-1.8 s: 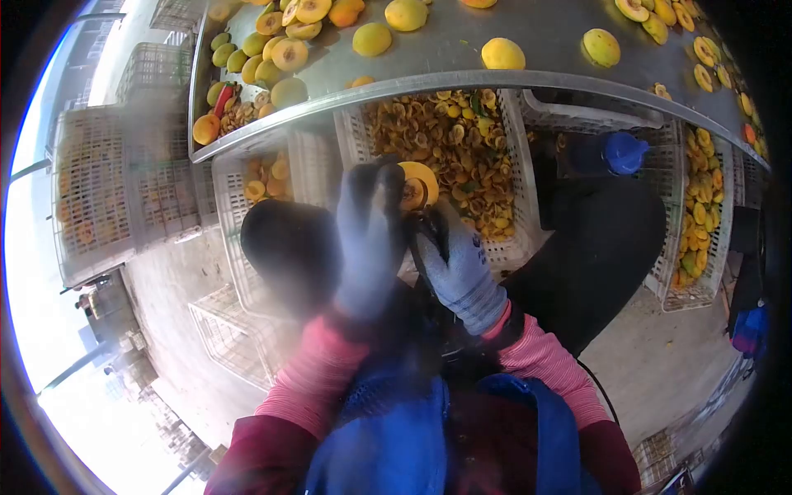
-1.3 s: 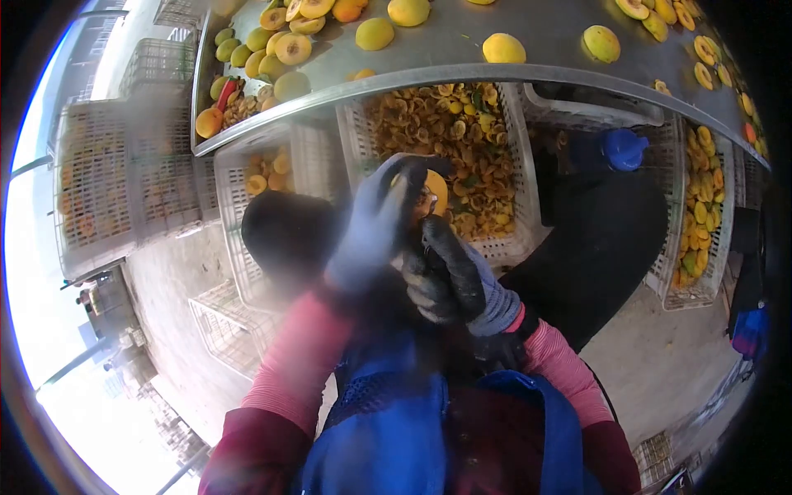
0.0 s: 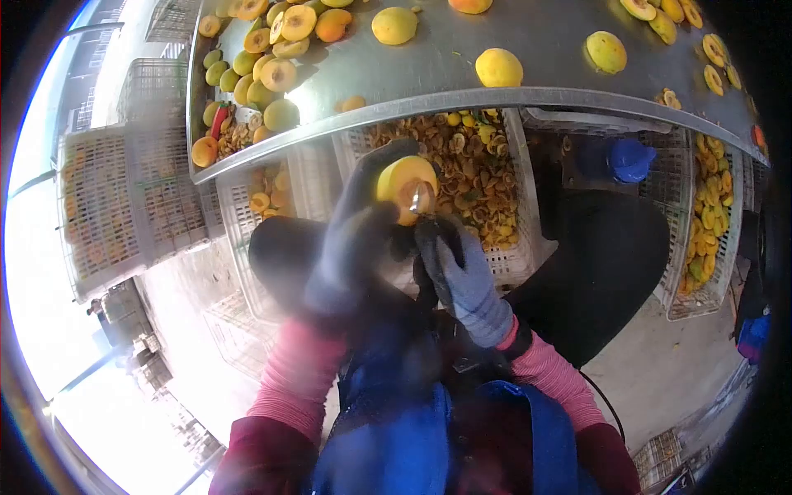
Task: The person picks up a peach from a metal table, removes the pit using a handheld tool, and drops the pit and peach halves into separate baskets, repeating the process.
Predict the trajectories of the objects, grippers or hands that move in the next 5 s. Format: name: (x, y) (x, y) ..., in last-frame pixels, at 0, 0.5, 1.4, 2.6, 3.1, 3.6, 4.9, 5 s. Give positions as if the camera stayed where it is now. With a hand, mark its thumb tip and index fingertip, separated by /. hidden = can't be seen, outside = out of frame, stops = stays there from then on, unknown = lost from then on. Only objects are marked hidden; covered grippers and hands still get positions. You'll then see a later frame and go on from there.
metal pitting tool: (422, 204) (420, 242) (416, 235) (411, 250) (405, 265) (403, 235) (411, 253) (416, 253)
yellow peach half: (407, 188) (414, 228) hidden hidden hidden hidden hidden hidden
greenish peach half: (281, 115) (281, 115) (281, 115) (405, 221) (410, 238) hidden hidden hidden
yellow peach half: (278, 74) (278, 74) (278, 74) (278, 74) (278, 74) (278, 74) (408, 239) (408, 237)
left hand: (386, 195)/(402, 149) (406, 218)/(410, 191) (214, 185)/(206, 183) (395, 227)/(384, 196) (398, 237)/(397, 211) (264, 103)/(253, 103) (384, 238)/(397, 219) (390, 242)/(392, 218)
right hand: (426, 246)/(418, 228) (425, 274)/(420, 250) (432, 238)/(415, 270) (406, 276)/(411, 252) (418, 266)/(408, 315) (422, 237)/(406, 271) (413, 287)/(418, 258) (412, 290)/(421, 257)

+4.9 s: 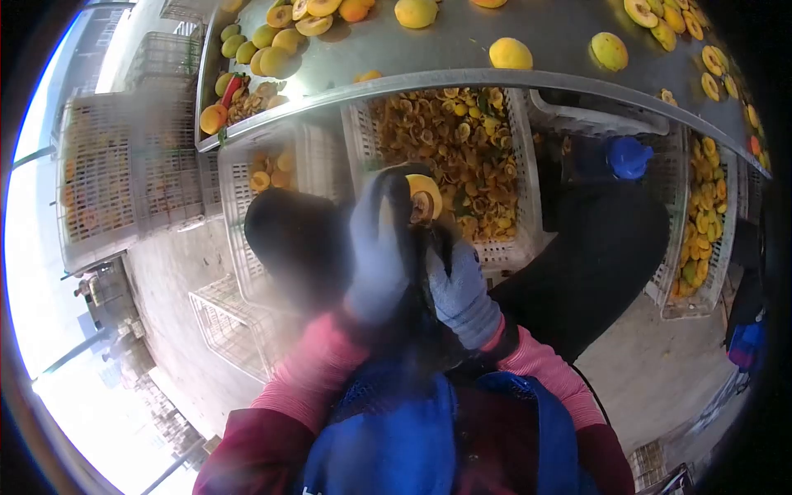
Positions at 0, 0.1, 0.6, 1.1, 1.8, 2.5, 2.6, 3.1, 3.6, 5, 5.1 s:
metal pitting tool: (423, 213) (429, 212) (426, 229) (432, 239) outside outside outside (451, 88) (434, 237) (439, 248) (443, 248)
yellow peach half: (421, 198) (421, 196) (428, 203) (409, 210) hidden hidden hidden hidden hidden hidden hidden
orange peach half: hidden hidden hidden hidden outside outside outside (358, 97) (424, 224) (417, 239) (427, 232)
red-orange peach half: (356, 7) (356, 7) (356, 7) (356, 7) (356, 7) (402, 70) (400, 66) stops
yellow-green peach half: (416, 11) (416, 11) (416, 11) (416, 11) (416, 11) (447, 54) (459, 66) (461, 55) stops
yellow-orange peach half: outside outside outside outside outside (497, 65) (513, 71) (511, 54) stops
bright yellow peach half: (510, 54) (510, 54) (510, 54) (510, 54) (510, 54) (536, 81) (557, 74) (567, 62) stops
green peach half: hidden hidden hidden hidden outside (406, 37) (413, 39) (422, 30) stops
left hand: (401, 188)/(414, 174) (407, 192)/(410, 170) (414, 192)/(419, 176) (407, 217)/(406, 188) (252, 12)/outside outside (355, 6)/outside (360, 97)/(353, 76) (420, 237)/(411, 204) (407, 238)/(399, 221) (415, 242)/(406, 220)
right hand: (424, 246)/(429, 219) (423, 249)/(432, 217) (427, 244)/(414, 237) (445, 223)/(444, 262) outside outside outside (454, 146)/(460, 125) (438, 276)/(461, 239) (437, 279)/(444, 249) (445, 280)/(445, 250)

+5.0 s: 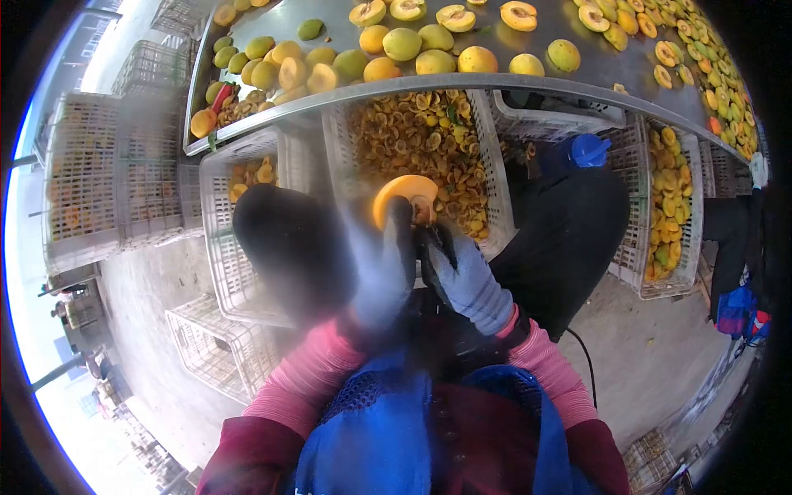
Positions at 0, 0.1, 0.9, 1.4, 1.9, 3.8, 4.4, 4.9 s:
metal pitting tool: (423, 220) (426, 221) (420, 252) (426, 237) hidden hidden (449, 225) (436, 223)
orange peach half: (406, 202) (413, 200) (413, 217) (269, 208) hidden hidden hidden hidden
yellow peach half: (322, 79) (322, 79) (322, 79) (322, 79) (302, 60) (420, 180) (435, 189) (431, 203)
left hand: (396, 203)/(388, 192) (402, 212)/(393, 194) (416, 225)/(413, 188) (255, 200)/(265, 191) (327, 82)/(314, 48) (405, 181)/(406, 157) (421, 184)/(418, 166) (419, 198)/(419, 172)
right hand: (423, 247)/(427, 223) (431, 248)/(428, 224) (433, 240)/(424, 268) (437, 230)/(426, 267) (420, 248)/(407, 232) (469, 219)/(478, 198) (434, 247)/(450, 216) (443, 232)/(425, 274)

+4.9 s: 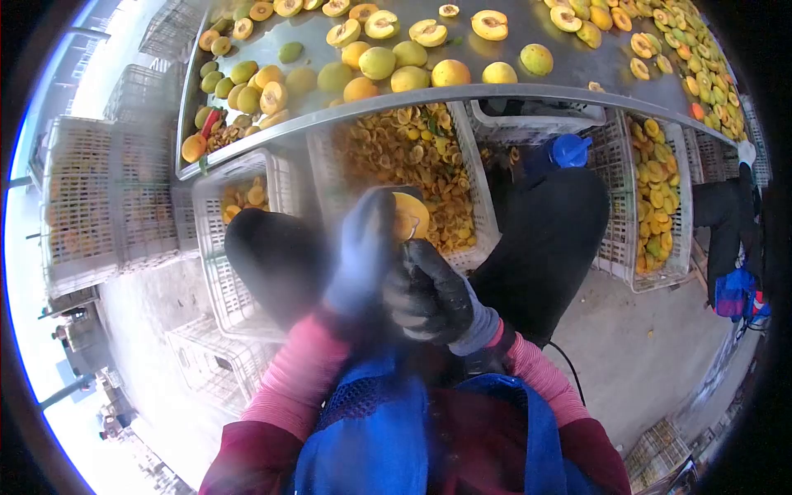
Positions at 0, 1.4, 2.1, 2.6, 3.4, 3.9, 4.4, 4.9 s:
metal pitting tool: (411, 235) (412, 179) (402, 210) (412, 234) (424, 232) (401, 224) (370, 154) (381, 207)
yellow peach half: (273, 98) (346, 132) (390, 188) (406, 205) (376, 217) hidden hidden hidden
yellow peach half: hidden hidden hidden hidden hidden hidden (332, 146) (375, 181)
left hand: (396, 212)/(394, 188) (339, 123)/(338, 116) (376, 186)/(382, 176) (397, 211)/(392, 188) (368, 218)/(369, 204) (238, 97)/(222, 101) (334, 155)/(318, 126) (358, 185)/(352, 168)
right hand: (418, 243)/(403, 284) (407, 212)/(399, 200) (400, 242)/(410, 211) (412, 254)/(409, 241) (433, 230)/(422, 261) (414, 227)/(402, 252) (380, 177)/(369, 184) (373, 226)/(373, 207)

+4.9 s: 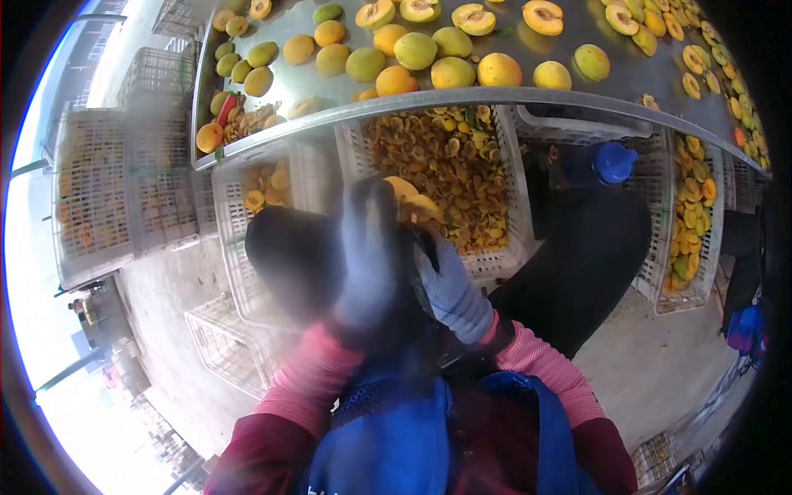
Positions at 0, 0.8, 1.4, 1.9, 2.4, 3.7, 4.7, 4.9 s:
metal pitting tool: (417, 228) (428, 212) (396, 196) (412, 220) (424, 237) (419, 209) (438, 196) (449, 182)
yellow-green peach half: (306, 108) (306, 108) (368, 157) (403, 202) (421, 212) hidden hidden hidden
yellow peach half: hidden hidden hidden hidden hidden hidden (318, 62) (415, 172)
left hand: (393, 204)/(386, 183) (240, 154)/(234, 158) (368, 142)/(363, 132) (377, 185)/(386, 169) (403, 197)/(407, 180) (222, 118)/(213, 114) (333, 79)/(319, 63) (411, 197)/(397, 125)
right hand: (407, 251)/(408, 225) (446, 216)/(428, 237) (405, 227)/(403, 207) (420, 250)/(426, 229) (424, 259)/(426, 237) (429, 215)/(421, 249) (439, 225)/(431, 240) (457, 217)/(435, 212)

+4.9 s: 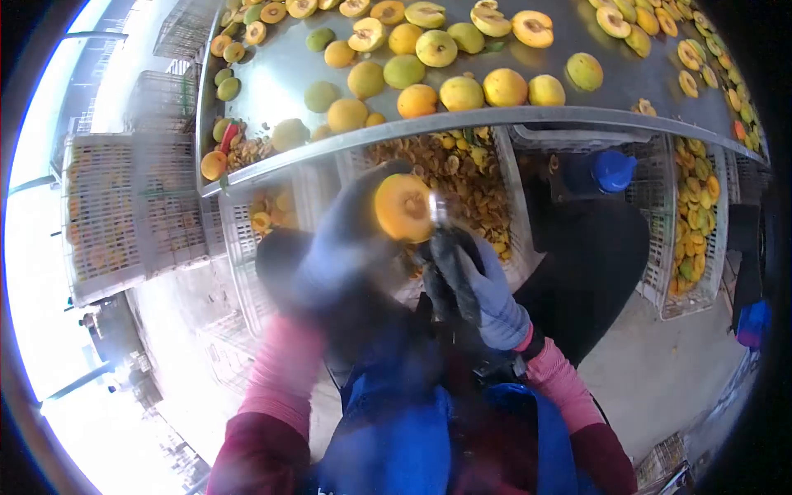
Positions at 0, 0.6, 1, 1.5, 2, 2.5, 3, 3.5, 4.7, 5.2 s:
metal pitting tool: (438, 213) (424, 260) (427, 273) (429, 257) (422, 278) (422, 288) (422, 297) (422, 306) (428, 249) (402, 234)
yellow peach half: (403, 207) (415, 246) (422, 247) (419, 254) (420, 254) (408, 265) (414, 262) (411, 272) hidden hidden
yellow peach half: (290, 135) (290, 135) (290, 135) (290, 135) (290, 135) (290, 135) (290, 135) (290, 135) (293, 134) (390, 223)
left hand: (400, 233)/(386, 160) (406, 242)/(406, 215) (412, 257)/(405, 222) (412, 239)/(420, 225) (419, 266)/(420, 229) (421, 255)/(422, 238) (425, 254)/(429, 240) (426, 278)/(434, 259) (291, 129)/(271, 132) (384, 224)/(385, 193)
right hand: (446, 248)/(427, 242) (420, 288)/(428, 263) (423, 294)/(426, 276) (426, 287)/(429, 264) (427, 296)/(422, 278) (433, 290)/(421, 306) (437, 289)/(422, 316) (434, 298)/(433, 330) (437, 260)/(429, 288) (408, 265)/(404, 245)

